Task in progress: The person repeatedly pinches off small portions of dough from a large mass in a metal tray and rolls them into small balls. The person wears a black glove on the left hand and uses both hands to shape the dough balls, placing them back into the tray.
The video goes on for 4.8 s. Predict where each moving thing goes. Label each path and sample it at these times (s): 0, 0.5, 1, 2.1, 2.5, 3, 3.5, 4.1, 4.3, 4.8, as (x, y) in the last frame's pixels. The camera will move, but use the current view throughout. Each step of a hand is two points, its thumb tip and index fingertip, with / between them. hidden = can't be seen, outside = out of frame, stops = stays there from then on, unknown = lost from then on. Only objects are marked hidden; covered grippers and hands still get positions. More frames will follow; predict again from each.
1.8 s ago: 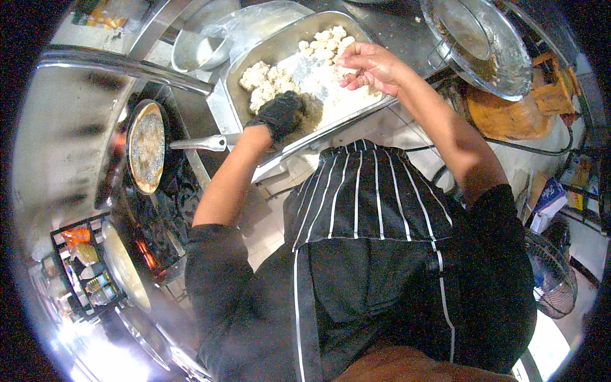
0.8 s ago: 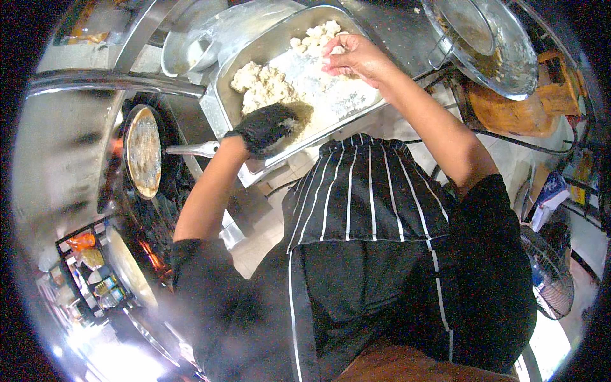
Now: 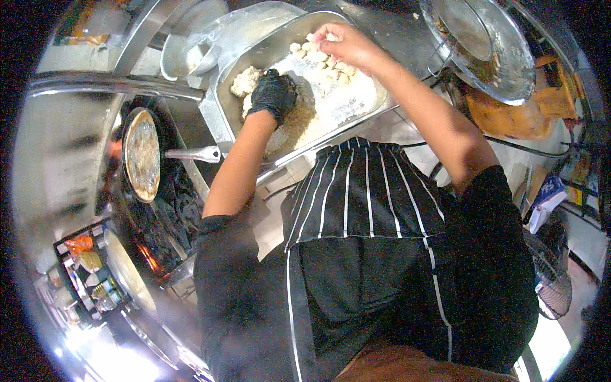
small dough ball: hidden hidden hidden (315, 67) (343, 65) hidden hidden (342, 66) hidden hidden
small dough ball: hidden hidden hidden hidden hidden (283, 71) (290, 72) (298, 73) hidden hidden
left hand: (291, 88)/(287, 81) (288, 89)/(289, 87) (288, 95)/(294, 78) (302, 68)/(303, 59) (286, 92)/(285, 88) (290, 70)/(292, 60) (287, 43)/(293, 67) (289, 59)/(303, 54) (277, 55)/(288, 69) (300, 67)/(304, 58)
right hand: (316, 41)/(318, 43) (312, 25)/(325, 37) (310, 62)/(306, 52) (315, 67)/(314, 72) (332, 69)/(333, 72) (340, 37)/(350, 60) (341, 32)/(345, 59) (338, 63)/(328, 58) (343, 45)/(347, 61) (340, 62)/(337, 57)

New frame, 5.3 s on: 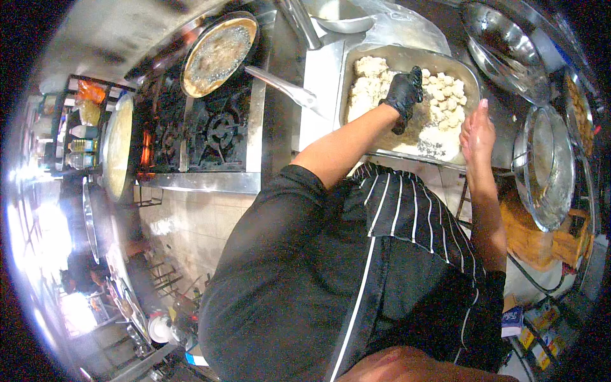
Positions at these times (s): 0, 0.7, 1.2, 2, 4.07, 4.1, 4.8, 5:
small dough ball: hidden hidden hidden hidden (425, 126) (427, 125) (456, 89) (449, 82)
left hand: (416, 66)/(420, 92) (416, 63)/(417, 84) (426, 76)/(430, 76) (387, 148)/(387, 144) (400, 104)/(404, 107) (399, 105)/(404, 107) (394, 130)/(398, 123) (370, 134)/(375, 130)
right hand: (485, 102)/(476, 122) (470, 97)/(465, 118) (454, 97)/(451, 98) (401, 157)/(402, 144) (424, 116)/(418, 116) (427, 116)/(421, 115) (452, 88)/(450, 86) (450, 84)/(449, 76)

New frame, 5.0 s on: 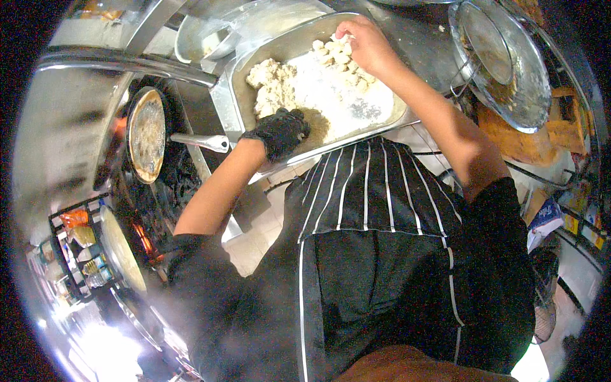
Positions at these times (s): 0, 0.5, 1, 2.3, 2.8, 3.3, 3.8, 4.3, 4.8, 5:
small dough ball: hidden hidden hidden hidden (310, 94) (348, 82) (354, 84) (361, 86) (364, 74) (365, 69)
left hand: (299, 138)/(303, 129) (314, 109)/(297, 83) (310, 91)/(290, 75) (310, 115)/(306, 106) (322, 110)/(306, 80) (285, 102)/(287, 87) (326, 122)/(319, 112) (307, 95)/(315, 96) (299, 73)/(306, 85) (307, 77)/(312, 66)
right hand: (348, 41)/(341, 35) (324, 118)/(313, 88) (312, 107)/(307, 105) (326, 85)/(324, 83) (315, 96)/(316, 88) (349, 77)/(344, 68) (344, 63)/(347, 83) (358, 64)/(349, 71) (374, 54)/(367, 66) (367, 58)/(357, 57)

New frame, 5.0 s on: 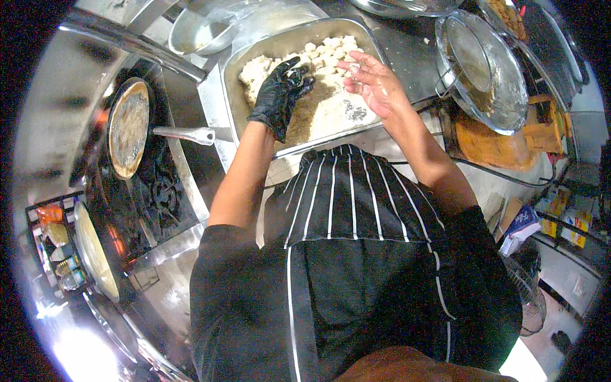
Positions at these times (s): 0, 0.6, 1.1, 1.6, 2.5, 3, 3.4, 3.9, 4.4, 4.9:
small dough ball: hidden hidden hidden hidden hidden hidden hidden hidden (311, 96) (326, 90)
left hand: (296, 75)/(302, 65) (270, 62)/(281, 81) (299, 77)/(303, 68) (291, 70)/(301, 76) (299, 67)/(310, 64) (317, 48)/(320, 57) (329, 60)/(326, 58) (313, 98)/(312, 92) (289, 107)/(281, 98) (295, 119)/(291, 108)
right hand: (357, 59)/(347, 59) (376, 49)/(365, 68) (341, 69)/(337, 69) (357, 56)/(352, 73) (354, 64)/(345, 67) (356, 45)/(354, 64) (345, 64)/(346, 67) (343, 68)/(340, 57) (305, 80)/(296, 87) (317, 90)/(311, 87)

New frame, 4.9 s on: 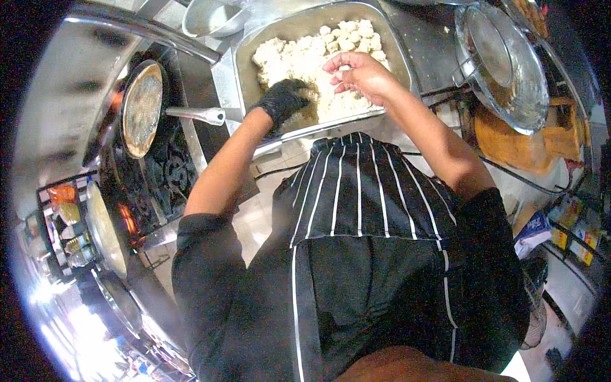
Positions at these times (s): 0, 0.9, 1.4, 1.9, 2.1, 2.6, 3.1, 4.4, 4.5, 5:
small dough ball: (341, 73) (355, 62) hidden hidden hidden (368, 56) hidden hidden (375, 59) hidden
small dough ball: hidden hidden hidden (357, 83) (345, 76) (316, 61) hidden hidden (312, 49) (331, 50)
left hand: (309, 101)/(306, 90) (333, 88)/(334, 86) (348, 93)/(355, 90) (361, 89)/(367, 89) (344, 64)/(349, 74) (313, 48)/(319, 48) (299, 39)/(309, 52) (296, 43)/(304, 45) (304, 43)/(311, 40) (318, 43)/(329, 43)
right hand: (332, 73)/(325, 70) (347, 61)/(340, 57) (367, 52)/(360, 51) (373, 48)/(367, 55) (382, 35)/(384, 65) (373, 43)/(368, 54) (372, 48)/(367, 57) (385, 39)/(385, 59) (379, 42)/(375, 54) (378, 42)/(374, 59)

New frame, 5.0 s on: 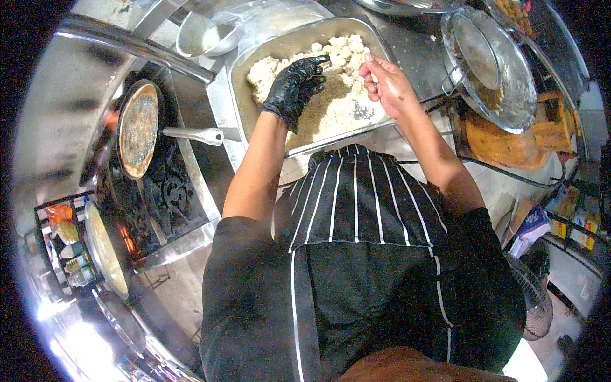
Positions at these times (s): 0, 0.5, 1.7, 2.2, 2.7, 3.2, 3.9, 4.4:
large crumbly dough mass: (264, 74) (264, 74) (264, 74) (293, 123) (310, 127) stops
small dough ball: hidden hidden hidden hidden (291, 77) (308, 91) (318, 87) (326, 85)
small dough ball: hidden hidden hidden hidden hidden hidden (275, 99) (280, 88)
left hand: (310, 61)/(320, 60) (292, 58)/(298, 74) (288, 117)/(290, 99) (294, 79)/(295, 57) (295, 91)/(299, 64) (283, 108)/(289, 85) (270, 77)/(279, 78) (283, 83)/(287, 72)
right hand: (368, 56)/(365, 73) (363, 61)/(365, 78) (308, 105)/(303, 88) (329, 120)/(327, 112) (304, 79)/(301, 74) (306, 102)/(301, 81) (328, 69)/(327, 96) (330, 72)/(322, 73)

